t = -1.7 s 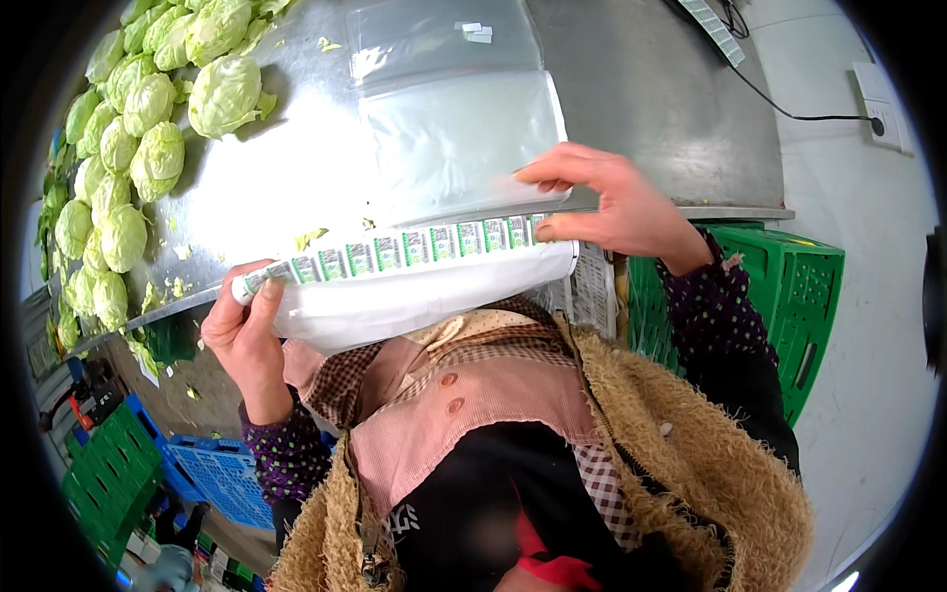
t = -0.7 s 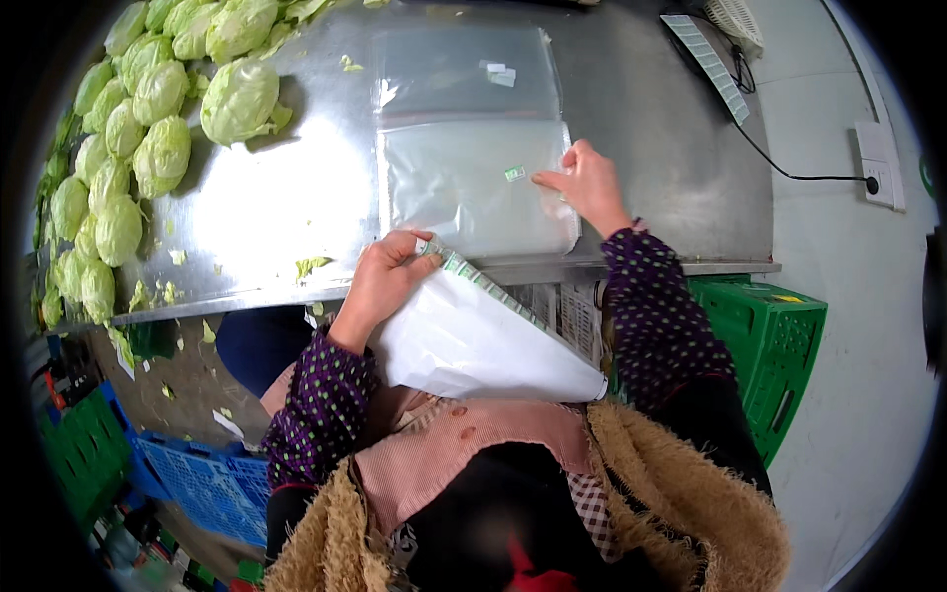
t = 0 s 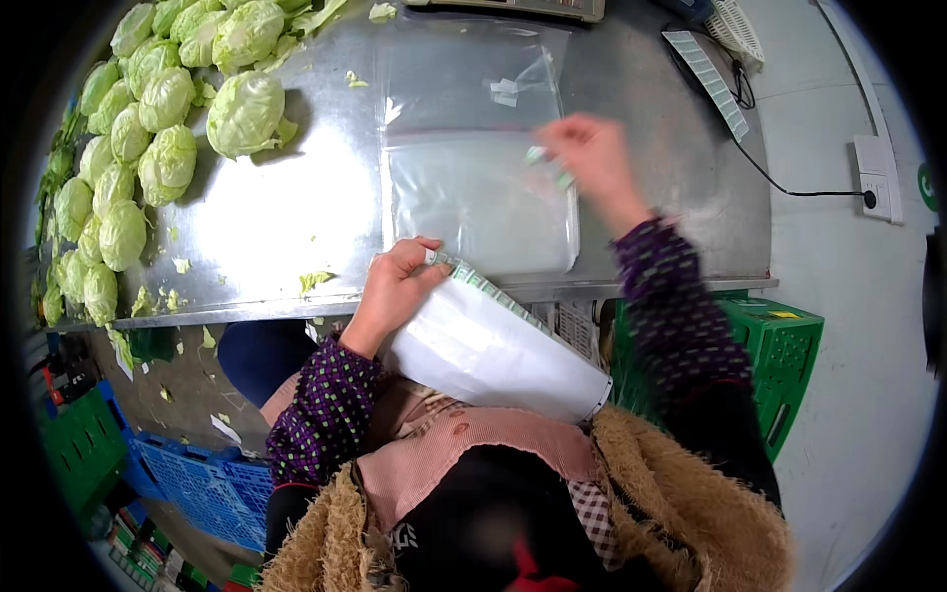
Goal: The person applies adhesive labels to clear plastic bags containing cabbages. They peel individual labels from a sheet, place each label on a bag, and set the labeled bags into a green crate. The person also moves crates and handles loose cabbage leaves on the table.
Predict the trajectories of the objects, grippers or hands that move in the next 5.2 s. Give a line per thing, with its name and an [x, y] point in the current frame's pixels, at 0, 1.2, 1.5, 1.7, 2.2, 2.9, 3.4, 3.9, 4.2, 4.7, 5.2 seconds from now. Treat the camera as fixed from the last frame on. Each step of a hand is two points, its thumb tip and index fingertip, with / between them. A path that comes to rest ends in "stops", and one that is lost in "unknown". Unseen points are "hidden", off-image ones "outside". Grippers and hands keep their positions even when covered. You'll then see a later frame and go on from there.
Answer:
white sheet of green labels: [488, 343] [494, 344] [490, 344] [490, 343] [487, 343] [508, 356] [495, 346] [502, 340] [502, 344] [492, 345] [493, 341]
clear plastic bag: [479, 203] [474, 86] [471, 86] [475, 80] [478, 75] [472, 85] [472, 85] [472, 85] hidden hidden hidden
clear plastic bag: hidden [480, 202] [480, 202] [480, 202] [480, 202] [480, 202] [476, 204] [478, 206] [469, 92] [469, 92] hidden
clear plastic bag: hidden hidden hidden hidden hidden hidden hidden hidden [476, 206] [479, 213] [472, 89]
left hand: [445, 272]/[419, 282] [442, 274]/[414, 278] [440, 275]/[410, 281] [440, 273]/[411, 279] [439, 271]/[413, 277] [441, 296]/[438, 287] [459, 284]/[443, 284] [474, 271]/[455, 270] [467, 271]/[443, 275] [459, 280]/[451, 281] [445, 270]/[441, 267]
right hand: [555, 129]/[560, 125] [535, 68]/[540, 58] [534, 66]/[539, 64] [540, 66]/[549, 63] [557, 80]/[567, 78] [524, 223]/[526, 219] [517, 208]/[520, 213] [517, 192]/[530, 202] [547, 129]/[544, 114] [504, 232]/[507, 215] [540, 138]/[546, 120]

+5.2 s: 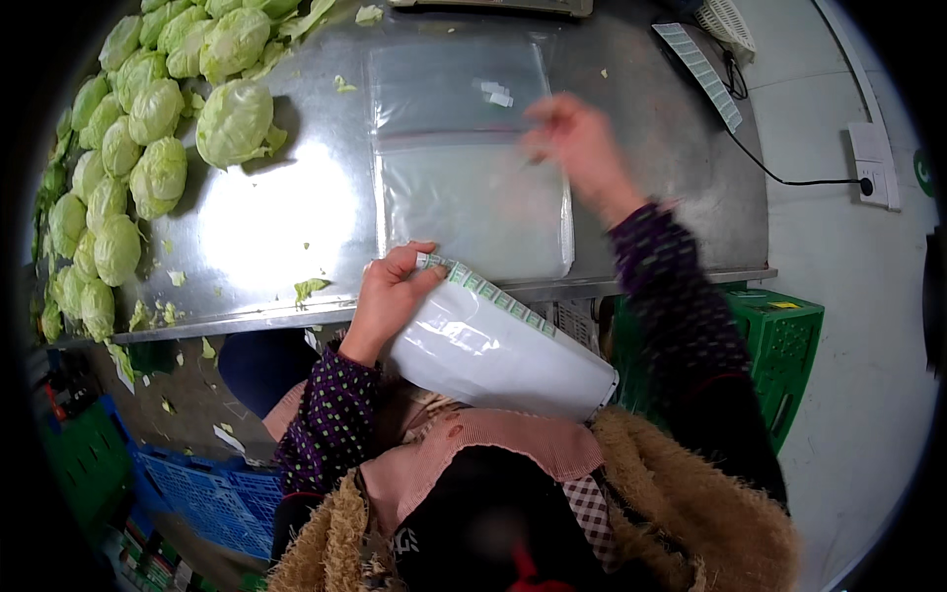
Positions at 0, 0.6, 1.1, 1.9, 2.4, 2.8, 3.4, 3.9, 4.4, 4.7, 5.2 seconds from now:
white sheet of green labels: [491, 343] [479, 348] [488, 320] [476, 332] [467, 345] [472, 348] [483, 340] [487, 356] [484, 334] stops
clear plastic bag: [472, 212] [471, 212] [461, 99] [461, 99] [461, 99] [461, 99] [461, 99] [461, 99] hidden hidden hidden
clear plastic bag: hidden hidden [472, 215] [472, 215] [472, 215] [472, 215] [472, 215] [468, 212] [461, 90] [461, 90] hidden
clear plastic bag: hidden hidden hidden hidden hidden hidden hidden hidden [471, 210] [473, 207] [458, 93]
left hand: [440, 273]/[436, 270] [421, 271]/[425, 257] [388, 253]/[389, 240] [389, 299]/[382, 291] [393, 293]/[381, 319] [398, 285]/[399, 294] [440, 286]/[433, 284] [469, 300]/[445, 301] [452, 275]/[427, 287] [451, 289]/[432, 295] [447, 274]/[415, 285]
right hand: [531, 136]/[536, 118] [507, 206]/[506, 207] [544, 274]/[534, 244] [523, 316]/[511, 285] [487, 300]/[485, 288] [500, 306]/[502, 299] [499, 247]/[513, 220] [493, 234]/[498, 237] [511, 191]/[532, 171] [494, 242]/[501, 223] [549, 131]/[550, 117]

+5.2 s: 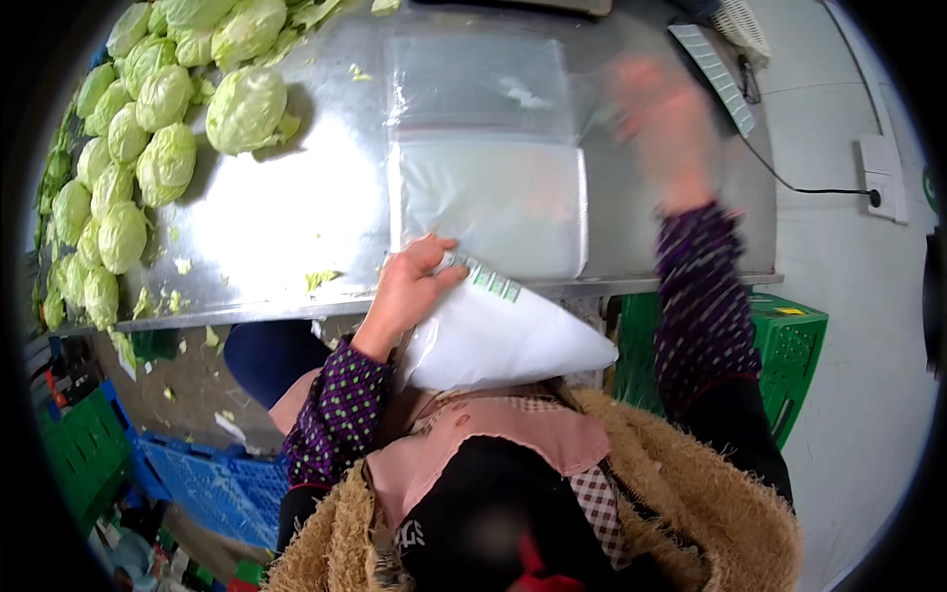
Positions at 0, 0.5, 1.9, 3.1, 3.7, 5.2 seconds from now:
clear plastic bag: hidden hidden [484, 207] [489, 83] [489, 83] hidden
left hand: [462, 266]/[429, 276] [466, 290]/[440, 294] [482, 294]/[485, 286] [461, 267]/[444, 294] [473, 264]/[459, 271] [462, 260]/[445, 255]
right hand: [571, 127]/[572, 113] [514, 237]/[527, 222] [523, 211]/[526, 215] [490, 272]/[493, 261] [542, 189]/[566, 187] [503, 198]/[516, 202]

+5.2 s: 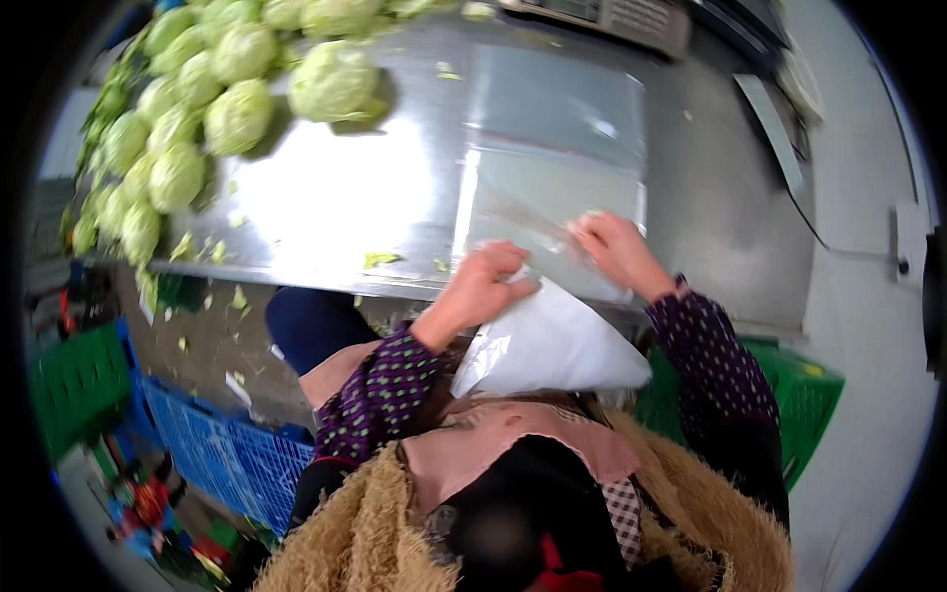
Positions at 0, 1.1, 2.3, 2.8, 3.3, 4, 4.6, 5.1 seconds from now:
white sheet of green labels: [545, 343] [545, 306] hidden [546, 319] [555, 317] [577, 344] [578, 353] [565, 343]
clear plastic bag: [550, 222] [556, 211] [544, 210] [561, 222] [567, 211] [568, 225] [560, 236] [572, 119]
left hand: [529, 283]/[514, 275] [552, 273]/[537, 263] [551, 276]/[539, 270] [548, 277]/[537, 267] [546, 275]/[533, 264] [556, 283]/[546, 274] [563, 304]/[539, 297] [544, 285]/[521, 281]
right hand: [576, 236]/[586, 243] [595, 244]/[602, 242] [410, 588]/outside [611, 255]/[620, 244] [604, 266]/[615, 252] [609, 263]/[618, 264] [614, 230]/[619, 231] [603, 232]/[613, 213]

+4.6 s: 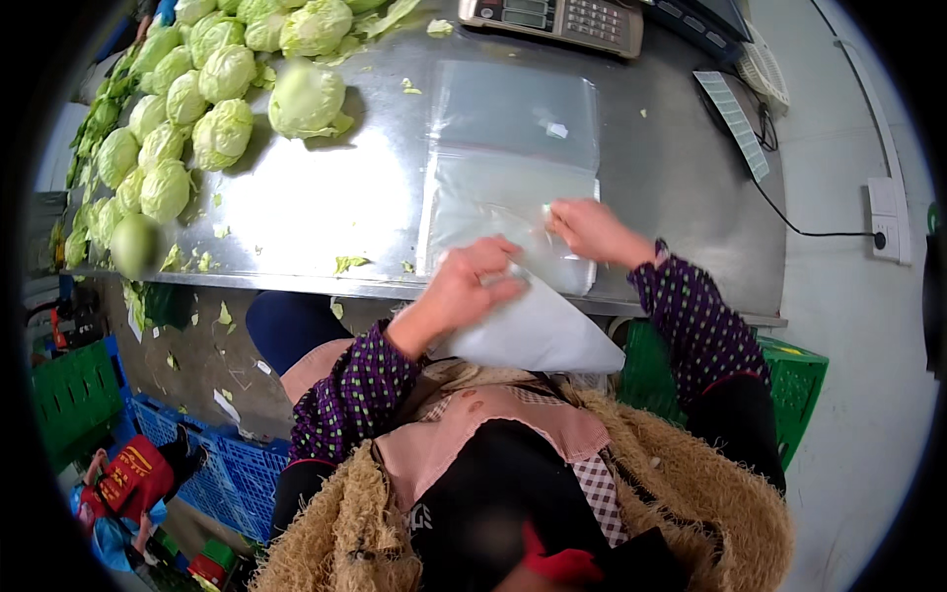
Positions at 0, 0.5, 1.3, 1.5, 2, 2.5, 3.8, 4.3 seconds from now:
white sheet of green labels: [533, 329] [523, 321] [519, 319] [524, 322] [530, 315] [518, 312] [516, 331] [504, 313]
clear plastic bag: [509, 219] [507, 105] hidden hidden hidden hidden hidden hidden
clear plastic bag: hidden hidden [507, 218] [507, 218] [508, 217] [513, 111] [513, 111] hidden
clear plastic bag: hidden hidden hidden hidden hidden [511, 208] [507, 221] [517, 113]
left hand: [511, 282]/[487, 279] [495, 268]/[473, 266] [494, 273]/[471, 275] [493, 277]/[483, 274] [485, 271]/[484, 268] [488, 278]/[471, 282] [513, 320]/[490, 312] [475, 272]/[465, 272]
right hand: [558, 206]/[565, 206] [552, 210]/[559, 190] [596, 136]/[598, 126] [552, 210]/[563, 183] [546, 206]/[547, 209] [495, 263]/[492, 253] [517, 241]/[525, 240] [627, 67]/[618, 88]

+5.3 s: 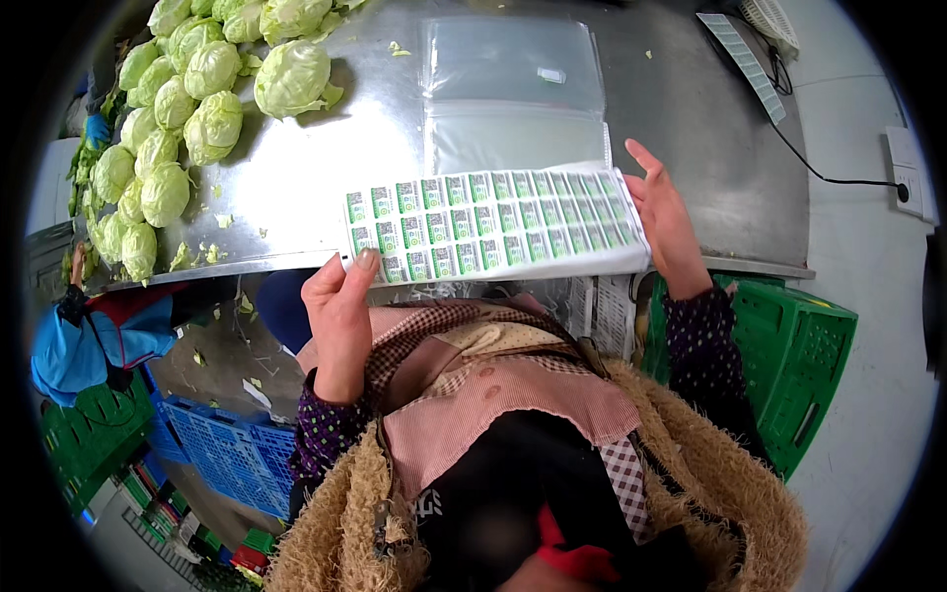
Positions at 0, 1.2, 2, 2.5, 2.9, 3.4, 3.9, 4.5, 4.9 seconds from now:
white sheet of green labels: [496, 226] [481, 237] [497, 273] [505, 270] [513, 296] [510, 299] [514, 296] [527, 296] [522, 304]
clear plastic bag: hidden hidden hidden hidden hidden [515, 174] [516, 172] [516, 60] [516, 60]
small green and white label: hidden hidden hidden [574, 230] [557, 161] hidden hidden hidden hidden
left hand: [363, 259]/[371, 232] [342, 232]/[346, 211] [371, 224]/[368, 210] [393, 217]/[391, 209] [477, 228]/[471, 225] [487, 233]/[470, 235] [482, 231]/[466, 234] [482, 227]/[462, 232] [483, 245]/[474, 240]
right hand: [637, 170]/[621, 150] [616, 225]/[608, 200] [608, 242]/[605, 215] [589, 218]/[591, 221] [563, 167]/[589, 159] [614, 94]/[612, 94] [548, 191]/[567, 173] [567, 133]/[578, 118] [540, 197]/[546, 186]

